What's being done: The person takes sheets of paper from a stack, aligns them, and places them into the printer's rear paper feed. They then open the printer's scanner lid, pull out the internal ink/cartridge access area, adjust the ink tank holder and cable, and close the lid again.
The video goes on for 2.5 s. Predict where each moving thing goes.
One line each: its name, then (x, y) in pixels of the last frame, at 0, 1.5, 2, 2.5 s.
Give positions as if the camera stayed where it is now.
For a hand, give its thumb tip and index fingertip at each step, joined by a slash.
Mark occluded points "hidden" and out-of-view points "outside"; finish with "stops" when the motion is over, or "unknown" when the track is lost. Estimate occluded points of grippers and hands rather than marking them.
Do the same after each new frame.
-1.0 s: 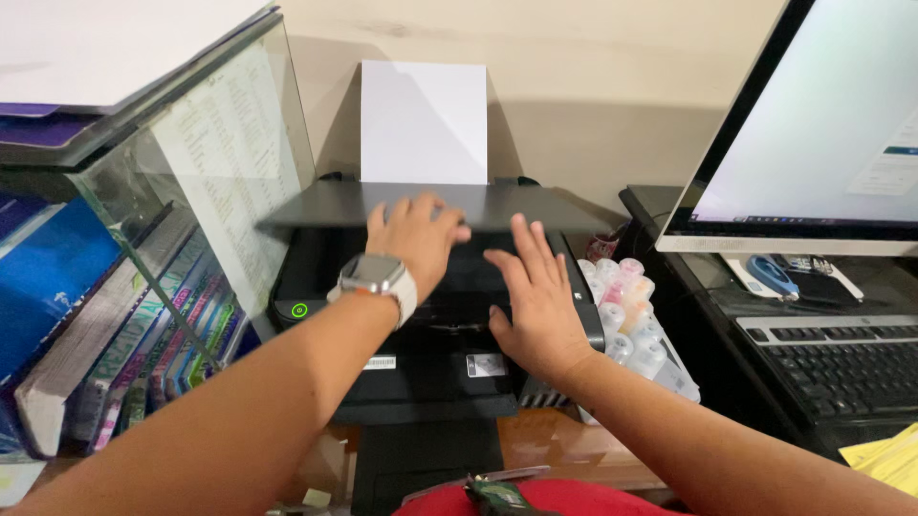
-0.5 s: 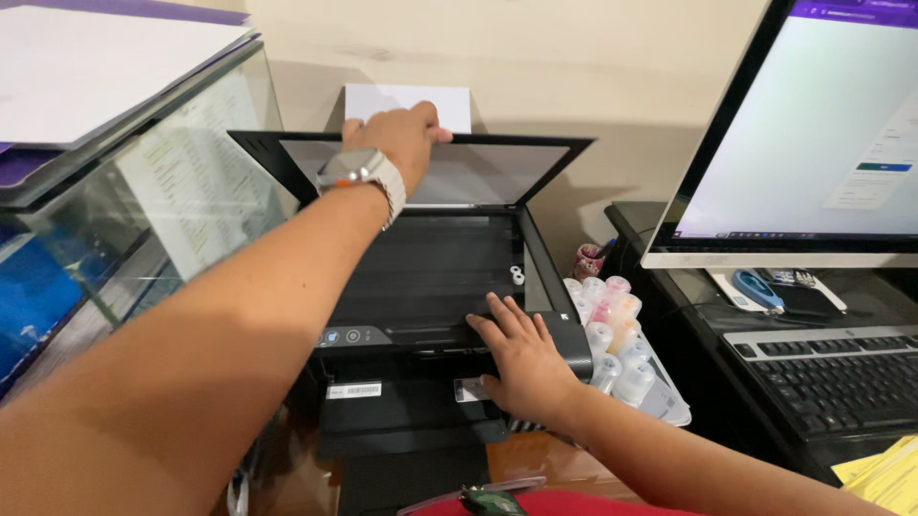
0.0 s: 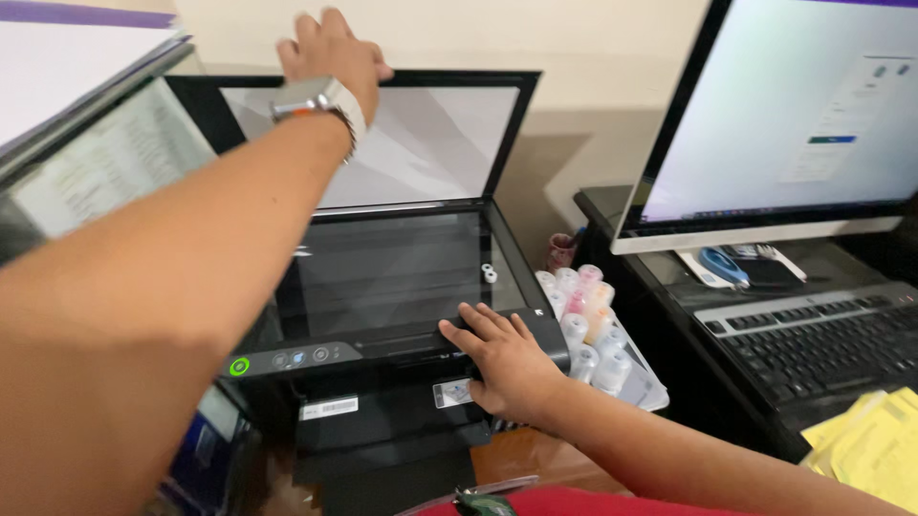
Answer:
left hand: (381, 70)/(377, 72) (371, 238)/(371, 214) (360, 476)/(333, 464) (290, 364)/(329, 387)
right hand: (477, 386)/(444, 323) (491, 385)/(450, 330) (491, 437)/(492, 440) (471, 356)/(459, 367)

